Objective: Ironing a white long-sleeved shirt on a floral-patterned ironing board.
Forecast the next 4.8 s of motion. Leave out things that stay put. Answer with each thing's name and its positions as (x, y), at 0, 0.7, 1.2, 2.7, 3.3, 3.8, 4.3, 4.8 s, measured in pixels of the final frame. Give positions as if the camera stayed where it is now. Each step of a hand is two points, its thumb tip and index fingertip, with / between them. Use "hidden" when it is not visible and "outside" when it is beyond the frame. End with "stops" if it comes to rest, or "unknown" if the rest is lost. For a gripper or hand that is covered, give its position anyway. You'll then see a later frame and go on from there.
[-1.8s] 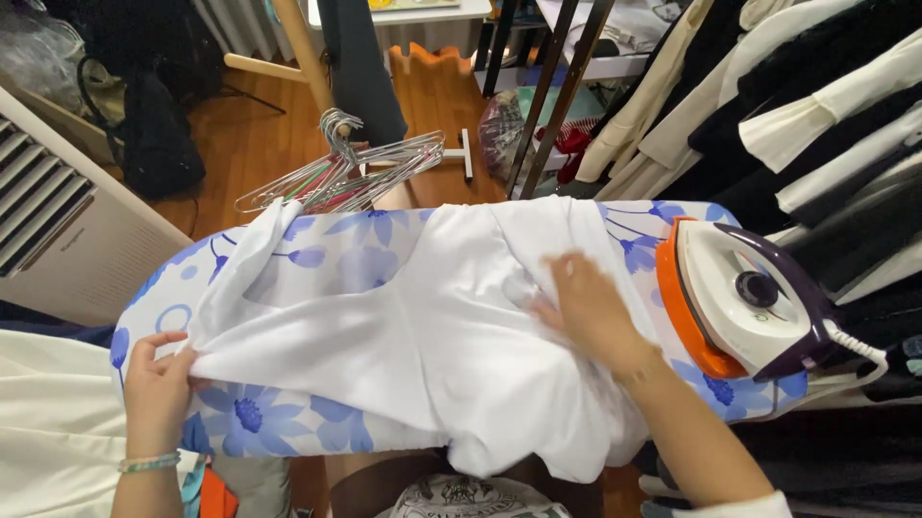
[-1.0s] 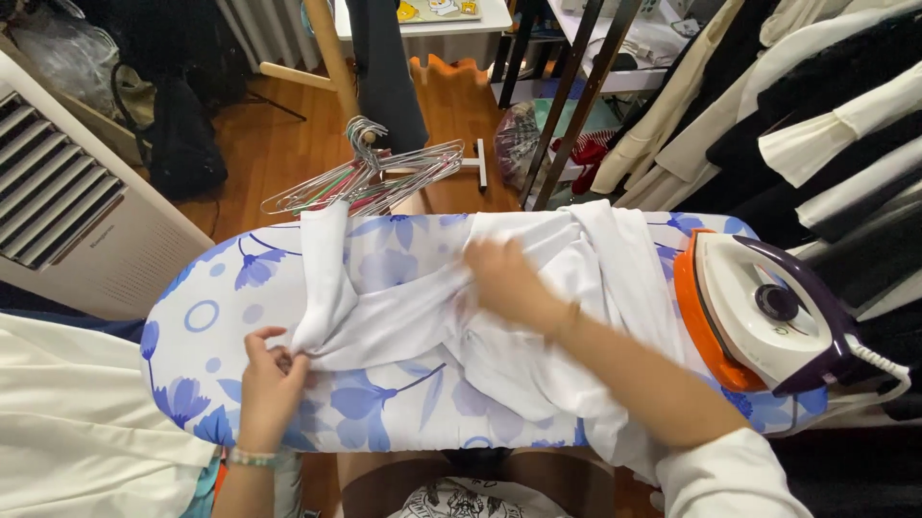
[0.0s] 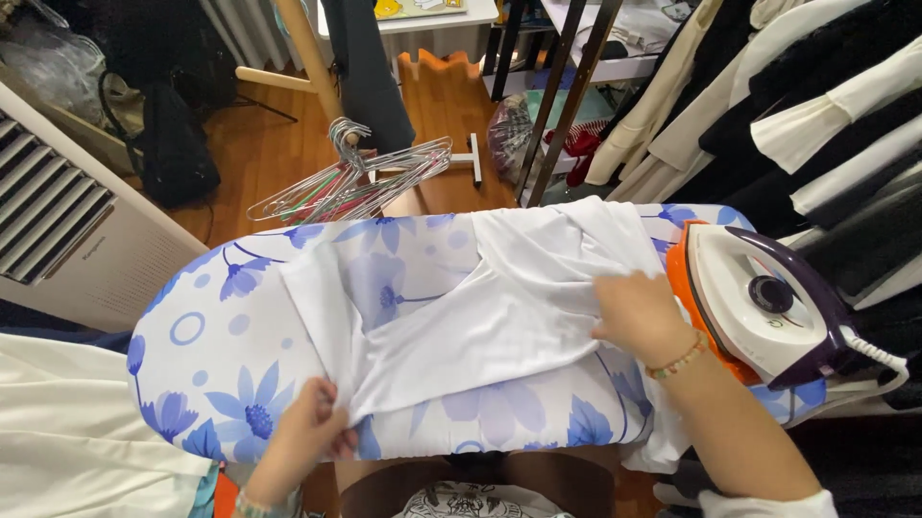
white long-sleeved shirt: (526, 302) (515, 311) (514, 285) (512, 295) (514, 294) (517, 296) (516, 296) (522, 284)
left hand: (345, 414)/(339, 401) (342, 267)/(302, 255) (194, 301)/(175, 312) (218, 314)/(169, 304) (188, 294)/(165, 290) (189, 304)/(193, 292) (177, 321)/(197, 298) (168, 329)/(194, 299)
right hand: (584, 330)/(608, 303) (479, 233)/(498, 238) (520, 200)/(538, 204) (489, 238)/(505, 230) (488, 235)/(506, 230) (495, 228)/(509, 226) (496, 226)/(508, 224) (416, 338)/(393, 296)

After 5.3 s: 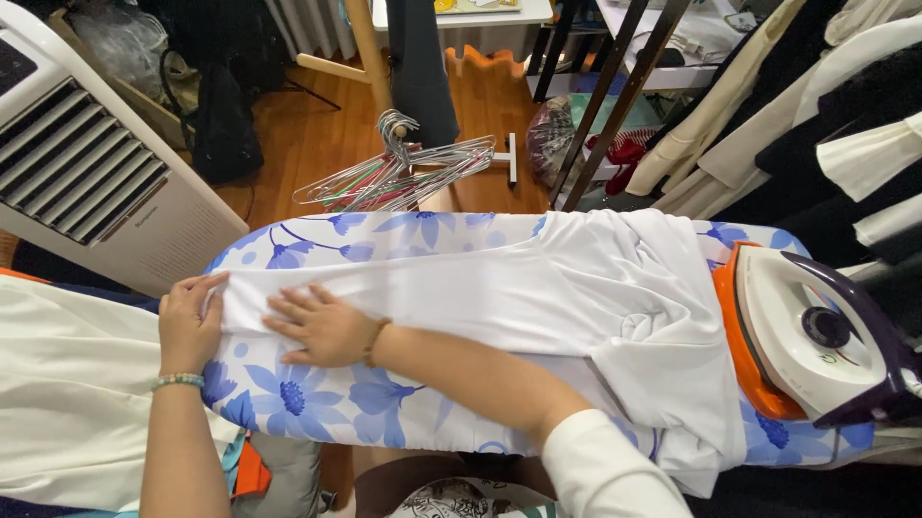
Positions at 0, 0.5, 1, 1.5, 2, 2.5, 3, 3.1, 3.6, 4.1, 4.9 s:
white long-sleeved shirt: (555, 299) (554, 300) (553, 300) (552, 299) (554, 299) (550, 299) (543, 307) (543, 305) (547, 302) (549, 302) (545, 322)
white and purple iron: (817, 337) (817, 337) (817, 337) (817, 337) (817, 337) (817, 337) (817, 337) (817, 337) (817, 337) (822, 330) (546, 269)
left hand: (217, 295)/(227, 274) (222, 279)/(204, 278) (205, 291)/(214, 271) (188, 295)/(190, 269) (280, 294)/(262, 266) (230, 288)/(220, 261) stops
right hand: (279, 361)/(260, 318) (264, 367)/(240, 323) (288, 324)/(267, 278) (282, 334)/(268, 291) (283, 337)/(281, 296) (301, 338)/(284, 295) (491, 289)/(485, 249) (516, 282)/(511, 243) (618, 347)/(619, 268) (841, 299)/(891, 317) (521, 255)/(570, 245)

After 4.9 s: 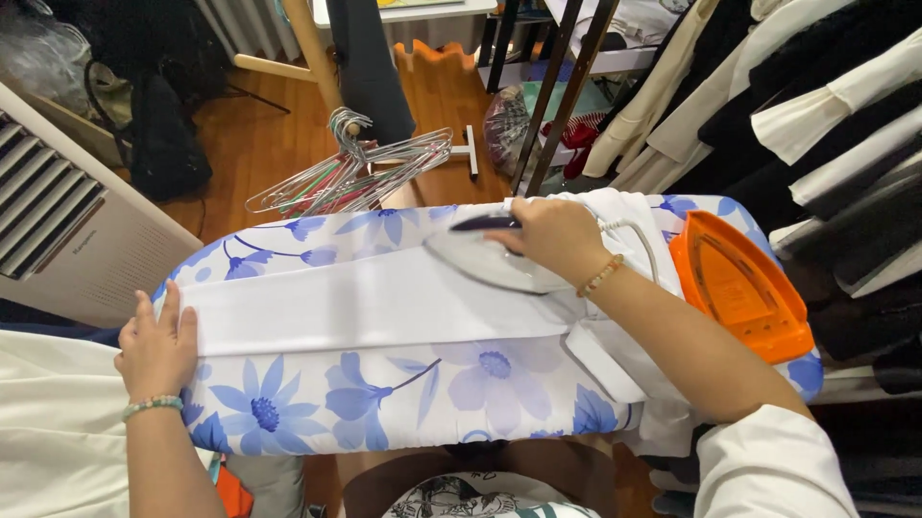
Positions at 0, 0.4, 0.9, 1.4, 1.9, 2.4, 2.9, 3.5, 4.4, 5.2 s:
white long-sleeved shirt: (516, 305) (519, 307) (521, 308) (486, 280) (513, 299) (548, 311) (516, 308) (521, 266) (520, 281) (512, 277)
white and purple iron: (511, 252) (511, 259) (523, 256) (543, 296) (517, 241) (473, 286) (450, 297) (392, 282) (339, 282) (283, 293)
left hand: (188, 309)/(171, 283) (187, 308)/(171, 283) (189, 308)/(172, 282) (190, 308)/(173, 282) (189, 308)/(171, 283) (187, 309)/(169, 284) (184, 310)/(164, 284) (184, 307)/(166, 282) (175, 313)/(163, 288) (158, 326)/(172, 318)
right hand: (486, 240)/(532, 226) (495, 252)/(537, 232) (506, 245)/(549, 232) (539, 314)/(564, 272) (490, 224)/(541, 217) (463, 283)/(502, 254) (434, 301)/(454, 259) (367, 276)/(405, 246) (294, 278)/(332, 258) (229, 299)/(268, 274)

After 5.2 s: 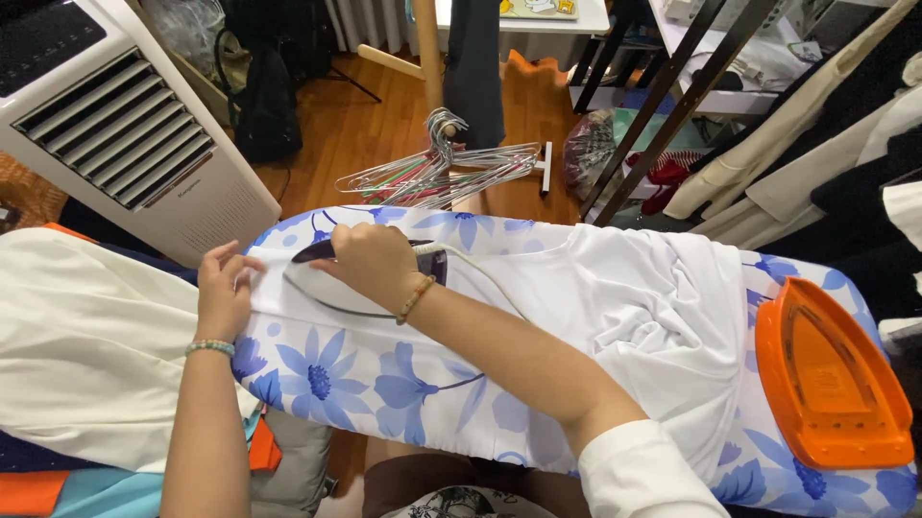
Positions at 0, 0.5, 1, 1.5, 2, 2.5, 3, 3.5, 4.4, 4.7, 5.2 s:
white long-sleeved shirt: (576, 305) (578, 305) (573, 303) (572, 300) (571, 301) (574, 295) (582, 279) (568, 323) (585, 335) (565, 315) (570, 305)
white and purple iron: (363, 273) (342, 273) (329, 258) (307, 270) (306, 270) (337, 276) (380, 278) (456, 269) (508, 298) (676, 256) (887, 391)
left hand: (245, 277)/(257, 273) (239, 276)/(256, 253) (232, 279)/(223, 260) (224, 288)/(222, 265) (222, 288)/(218, 272) (228, 286)/(235, 264) (230, 282)/(228, 254) (230, 279)/(232, 261) (374, 303)/(364, 267) stops
right hand: (314, 268)/(352, 253) (291, 262)/(326, 253) (276, 245)/(310, 234) (258, 272)/(295, 247) (254, 264)/(293, 246) (299, 279)/(328, 247) (353, 274)/(384, 248) (428, 253)/(471, 242) (494, 297)/(531, 271) (698, 251)/(736, 243) (908, 346)/outside

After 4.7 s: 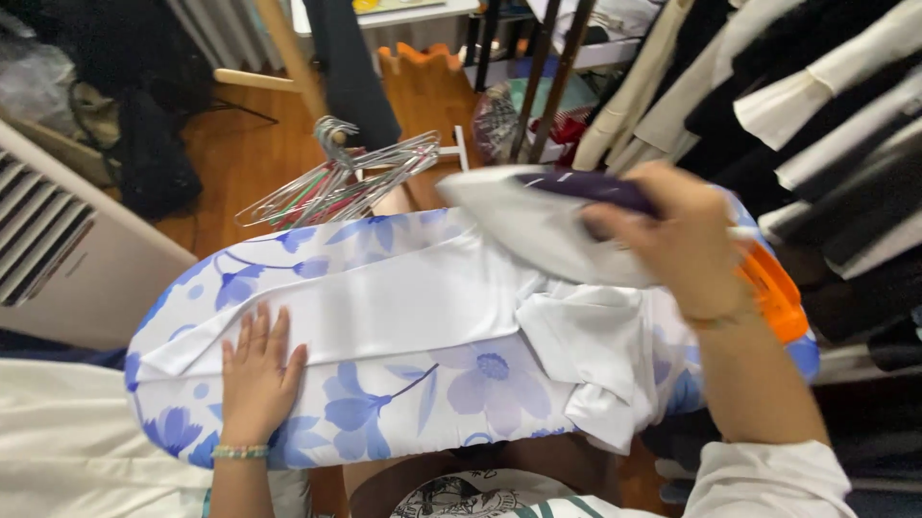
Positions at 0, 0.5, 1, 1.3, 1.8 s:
white long-sleeved shirt: (497, 299) (500, 289) (499, 288) (496, 284) (500, 280)
white and purple iron: (569, 223) (776, 291) (764, 277) stops
left hand: (302, 347)/(285, 308) (302, 348)/(286, 310) (299, 349)/(285, 311) (318, 376)/(334, 326) (252, 350)/(249, 308)
right hand: (585, 214)/(614, 198) (780, 249)/(840, 279) (752, 227)/(813, 227) (572, 377)/(596, 318) (617, 364)/(589, 315)

